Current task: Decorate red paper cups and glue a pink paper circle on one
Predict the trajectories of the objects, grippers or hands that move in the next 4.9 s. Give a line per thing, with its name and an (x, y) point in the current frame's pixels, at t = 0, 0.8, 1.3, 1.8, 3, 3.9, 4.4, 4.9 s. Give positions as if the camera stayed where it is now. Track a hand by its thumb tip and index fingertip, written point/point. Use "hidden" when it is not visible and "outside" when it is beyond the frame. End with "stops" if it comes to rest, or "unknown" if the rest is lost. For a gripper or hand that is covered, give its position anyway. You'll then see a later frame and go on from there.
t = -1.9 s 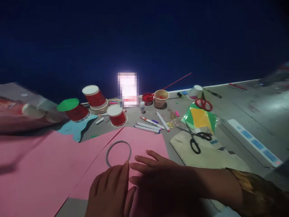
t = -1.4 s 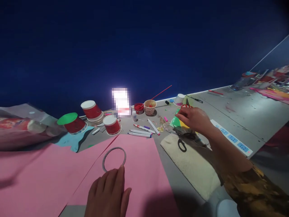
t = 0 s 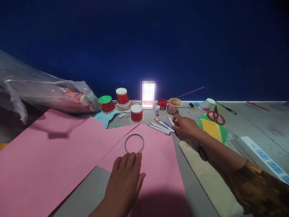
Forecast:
white marker with blue end: (159, 130) (157, 129) (154, 131) (150, 134) (145, 143) (144, 135) (151, 129) (149, 132)
left hand: (139, 168)/(142, 155) (140, 169)/(142, 155) (144, 173)/(141, 155) (147, 174)/(142, 161) (146, 173)/(140, 155) stops
right hand: (173, 126)/(174, 122) (163, 131)/(167, 131) (153, 138)/(147, 132) (150, 132)/(149, 131) (147, 146)/(142, 141) (147, 131)/(146, 133) (149, 135)/(146, 128) (147, 136)/(145, 133)

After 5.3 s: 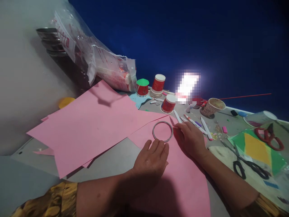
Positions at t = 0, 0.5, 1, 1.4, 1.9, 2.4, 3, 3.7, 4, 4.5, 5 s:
white marker with blue end: (178, 119) (179, 119) (178, 119) (179, 118) (179, 118) (178, 118) (178, 118) (174, 130) (170, 130) (171, 128) (177, 126)
right hand: (176, 128)/(174, 128) (177, 128)/(174, 128) (176, 128)/(174, 127) (176, 127)/(174, 126) (176, 127)/(174, 127) (176, 127)/(174, 126) (176, 127)/(173, 125) (172, 129)/(171, 130) (167, 131)/(166, 130) (168, 129)/(167, 128) (172, 126)/(174, 127)

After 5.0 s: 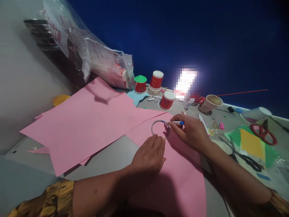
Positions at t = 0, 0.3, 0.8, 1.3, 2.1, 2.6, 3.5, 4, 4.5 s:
gray ring bangle: (161, 130) (161, 130) (161, 130) (161, 130) (161, 130) (158, 127) (128, 108) stops
white marker with blue end: (175, 123) (171, 123) (166, 123) (164, 125) (180, 118) (194, 121) (201, 115) (201, 114) (197, 120)
pink paper sheet: (169, 166) (169, 166) (169, 166) (169, 166) (169, 166) (169, 166) (168, 162) (145, 136) hidden
left hand: (163, 157)/(164, 140) (163, 156)/(164, 140) (164, 157)/(163, 143) (164, 158)/(164, 141) (163, 156)/(164, 141) (154, 134)/(155, 137) (152, 139)/(148, 134) (138, 112)/(124, 112) unknown
right hand: (170, 122)/(171, 124) (166, 123)/(169, 122) (164, 124)/(170, 124) (160, 122)/(166, 128) (174, 114)/(174, 116) (184, 131)/(180, 126) (191, 128)/(187, 124) (190, 126)/(186, 124) (211, 120)/(209, 124)

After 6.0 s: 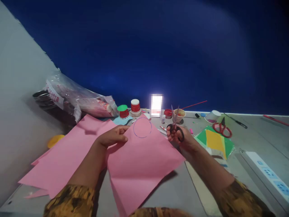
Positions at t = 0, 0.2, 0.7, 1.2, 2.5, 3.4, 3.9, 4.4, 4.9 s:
pink paper sheet: (140, 160) (138, 162) (134, 162) (134, 164) (134, 164) (134, 165) (130, 172) (125, 180) (122, 186)
black-handled scissors: (175, 125) (170, 133) (167, 137) (163, 142) (163, 143) (164, 143) (164, 146) (164, 150) (165, 151)
left hand: (130, 142)/(135, 137) (135, 141)/(138, 140) (138, 139)/(126, 139) (139, 141)/(126, 138) (138, 140)/(126, 139) (137, 142)/(125, 140) (135, 144)/(124, 146) (134, 150)/(120, 150) (135, 152)/(121, 149)
right hand: (171, 135)/(168, 130) (165, 142)/(163, 138) unknown

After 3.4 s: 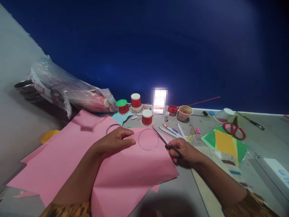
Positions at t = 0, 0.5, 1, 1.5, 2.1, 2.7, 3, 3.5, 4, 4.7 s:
pink paper sheet: (131, 171) (126, 178) (120, 188) (116, 196) (112, 193) (106, 192) (98, 183) (107, 158) (118, 149) (104, 153)
black-handled scissors: (167, 145) (167, 149) (167, 153) (168, 154) (168, 155) (167, 156) (166, 158) (167, 157) (165, 152) (158, 153)
left hand: (136, 143)/(121, 140) (133, 146)/(120, 148) (131, 153)/(115, 153) (132, 157)/(115, 152) (132, 156)/(118, 152) (130, 156)/(119, 153) (127, 155)/(119, 150) (135, 136)/(137, 135) (144, 173)/(154, 170) (116, 152)/(136, 148)
right hand: (166, 155)/(171, 157) (168, 160)/(172, 160) (169, 166)/(175, 165) (170, 168)/(173, 166) (171, 169)/(174, 166) (171, 171)/(174, 168) (170, 173)/(175, 169) (168, 169)/(177, 168) (168, 161)/(174, 165) (162, 156)/(158, 168)

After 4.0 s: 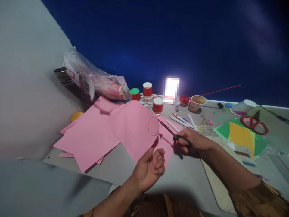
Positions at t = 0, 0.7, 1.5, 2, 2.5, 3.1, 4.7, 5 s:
pink paper sheet: (132, 128) (120, 130) (130, 132) (129, 133) (130, 132) (128, 131) (126, 134) (126, 135)
black-handled scissors: (174, 135) (167, 134) (166, 134) (166, 133) (166, 135) (165, 138) (163, 149) (163, 149)
left hand: (154, 149)/(163, 150) (130, 130)/(146, 130) (137, 137)/(155, 145) (139, 140)/(154, 144) (137, 139)/(156, 147) (133, 139)/(151, 144) (122, 147)/(133, 140) (126, 148)/(141, 142)
right hand: (176, 142)/(183, 148) (171, 136)/(167, 148) (169, 134)/(168, 150) (166, 136)/(168, 150) (164, 140)/(168, 150) (163, 143)/(167, 153) (164, 153)/(169, 164) (165, 152)/(169, 164)

